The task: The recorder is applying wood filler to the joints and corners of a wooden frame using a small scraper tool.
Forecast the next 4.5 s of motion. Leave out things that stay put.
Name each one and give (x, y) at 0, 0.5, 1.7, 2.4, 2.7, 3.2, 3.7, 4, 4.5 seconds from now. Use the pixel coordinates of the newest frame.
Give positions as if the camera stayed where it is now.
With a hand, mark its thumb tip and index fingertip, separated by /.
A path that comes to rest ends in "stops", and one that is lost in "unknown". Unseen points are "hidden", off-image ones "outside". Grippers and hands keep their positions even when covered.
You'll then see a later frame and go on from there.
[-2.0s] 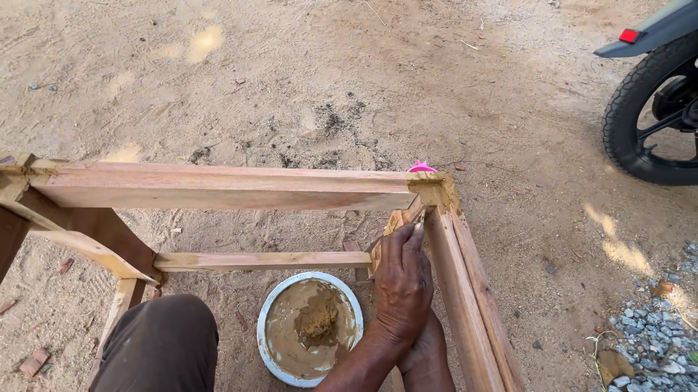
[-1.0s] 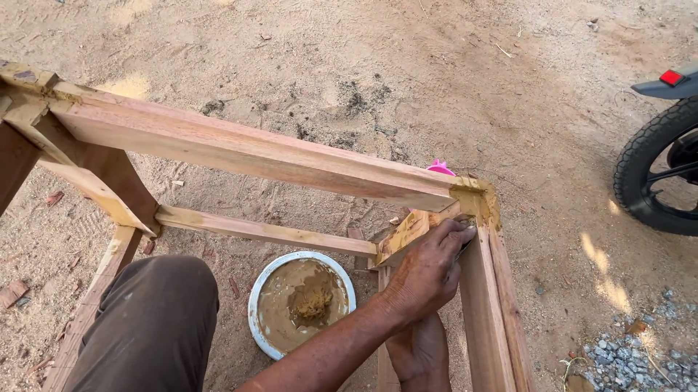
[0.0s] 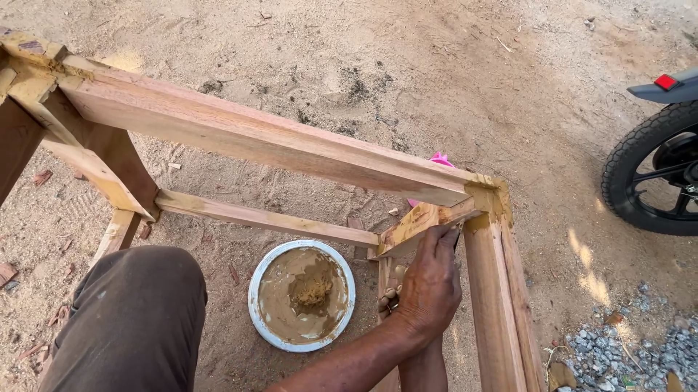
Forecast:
small blue and white scraper: (458, 223) (465, 226) (422, 250) (455, 231) (457, 231) (463, 224) (467, 208) (451, 232) (464, 230)
left hand: (452, 266)/(455, 232) (447, 273)/(459, 227) (420, 254)/(433, 238) (460, 229)/(461, 231) (463, 228)/(462, 225) (469, 221)/(467, 217) (477, 205)/(477, 207) (458, 231)/(453, 234) (473, 226)/(466, 224)
right hand: (410, 343)/(395, 330) (436, 305)/(419, 296) (400, 280)/(389, 271) (401, 266)/(399, 271) (401, 268)/(397, 273) (402, 264)/(397, 267) (399, 264)/(398, 266) (401, 263)/(396, 266) (395, 265)/(391, 269)

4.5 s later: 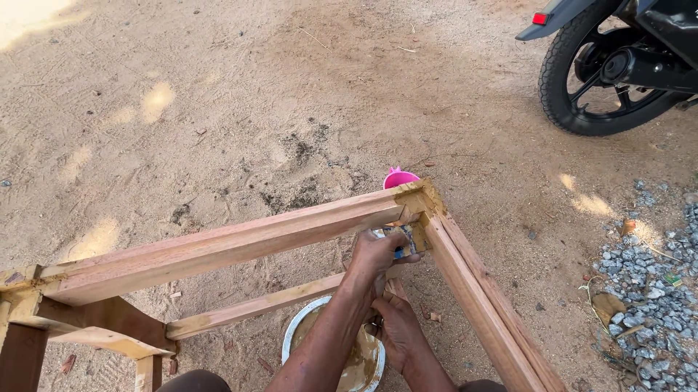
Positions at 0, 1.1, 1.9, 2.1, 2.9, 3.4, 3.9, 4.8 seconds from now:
small blue and white scraper: (401, 242) (389, 261) (370, 252) (364, 253) (361, 252) (362, 249) (364, 243) (402, 263)
left hand: (404, 236)/(403, 234) (369, 267)/(377, 266) (294, 184)/(274, 200) (295, 184)/(278, 184) (292, 182)/(275, 185) (292, 184)/(274, 185) (288, 181)/(274, 186) (284, 178)/(272, 181)
right hand: (368, 298)/(367, 303) (382, 282)/(385, 262) (375, 254)/(382, 244) (372, 251)/(378, 243) (372, 253)/(380, 246) (372, 247)/(379, 238) (366, 240)/(369, 234) (393, 262)/(405, 254)

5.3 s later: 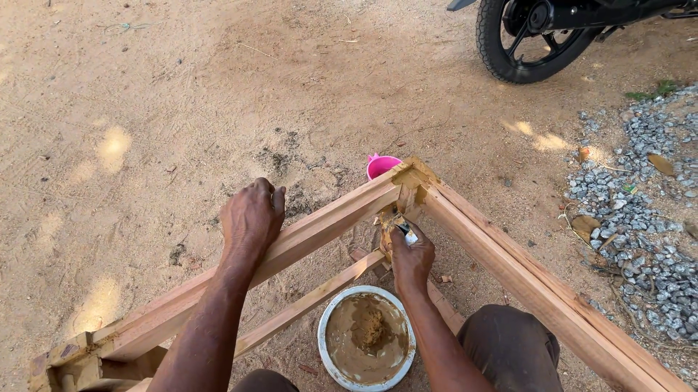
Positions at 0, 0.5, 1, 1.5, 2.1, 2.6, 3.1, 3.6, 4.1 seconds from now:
small blue and white scraper: (402, 230) (408, 230) (397, 223) (400, 226) (393, 234) (394, 216) (387, 197) (395, 200) (399, 209)
right hand: (395, 231)/(402, 220) (395, 232)/(398, 222) (393, 227)/(399, 220) (397, 228)/(399, 218) (396, 237)/(395, 236) (386, 222)/(402, 207) (376, 206)/(398, 194) (396, 210)/(402, 193) (397, 221)/(395, 194)

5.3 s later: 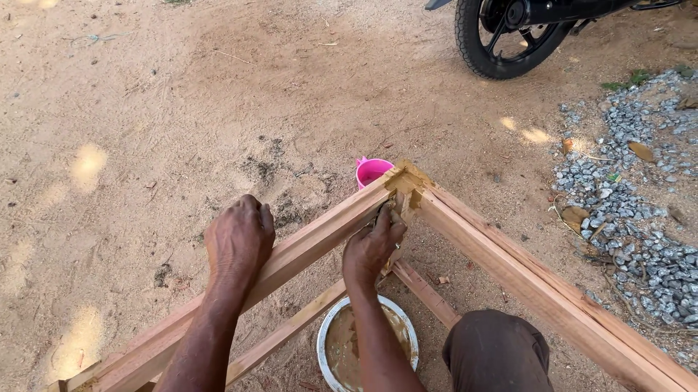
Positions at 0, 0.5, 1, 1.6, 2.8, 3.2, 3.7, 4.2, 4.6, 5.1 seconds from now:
small blue and white scraper: (390, 209) (389, 226) (402, 240) (391, 237) (387, 250) (397, 230) (395, 233) (385, 239) (383, 220) (382, 210)
right hand: (376, 226)/(392, 206) (392, 243)/(382, 221) (394, 246)/(403, 230) (391, 234)/(404, 235) (376, 250)/(381, 235) (392, 238)/(400, 222) (393, 237)/(395, 222) (377, 236)/(388, 224) (369, 225)/(391, 216) (367, 225)/(386, 207)

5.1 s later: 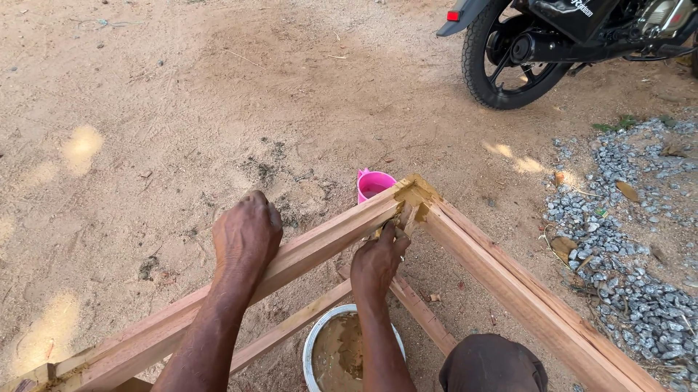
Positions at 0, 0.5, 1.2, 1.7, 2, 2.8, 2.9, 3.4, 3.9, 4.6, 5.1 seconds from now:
small blue and white scraper: (393, 225) (392, 233) (396, 245) (395, 239) (397, 238) (397, 230) (398, 228) (399, 224) (411, 220) (392, 235) (389, 232)
right hand: (376, 239)/(397, 223) (394, 255)/(396, 234) (400, 238)/(398, 238) (401, 232)/(395, 230) (399, 229)/(395, 229) (399, 225)/(398, 219) (399, 222)/(397, 216) (401, 217)/(401, 214) (410, 222)/(410, 217) (398, 230)/(395, 228) (394, 226)/(392, 226)

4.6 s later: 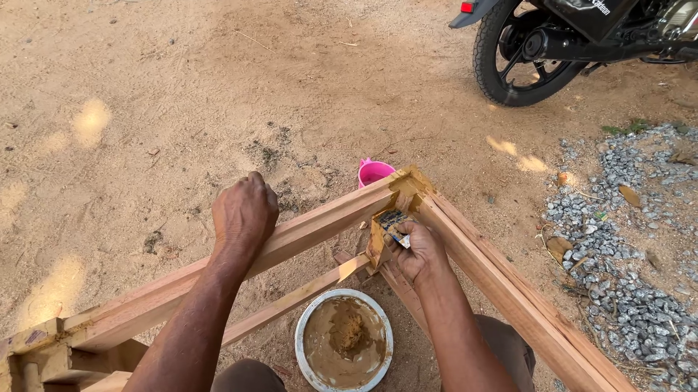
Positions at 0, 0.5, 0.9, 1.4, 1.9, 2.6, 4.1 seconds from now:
small blue and white scraper: (394, 228) (392, 225) (392, 217) (398, 204) (390, 241) (388, 222) (375, 229)
right hand: (400, 224)/(397, 221) (397, 219)/(395, 218) (394, 206)/(392, 201) (405, 198)/(404, 194) (398, 238)/(396, 237) (396, 216)/(396, 216) (378, 227)/(377, 228)

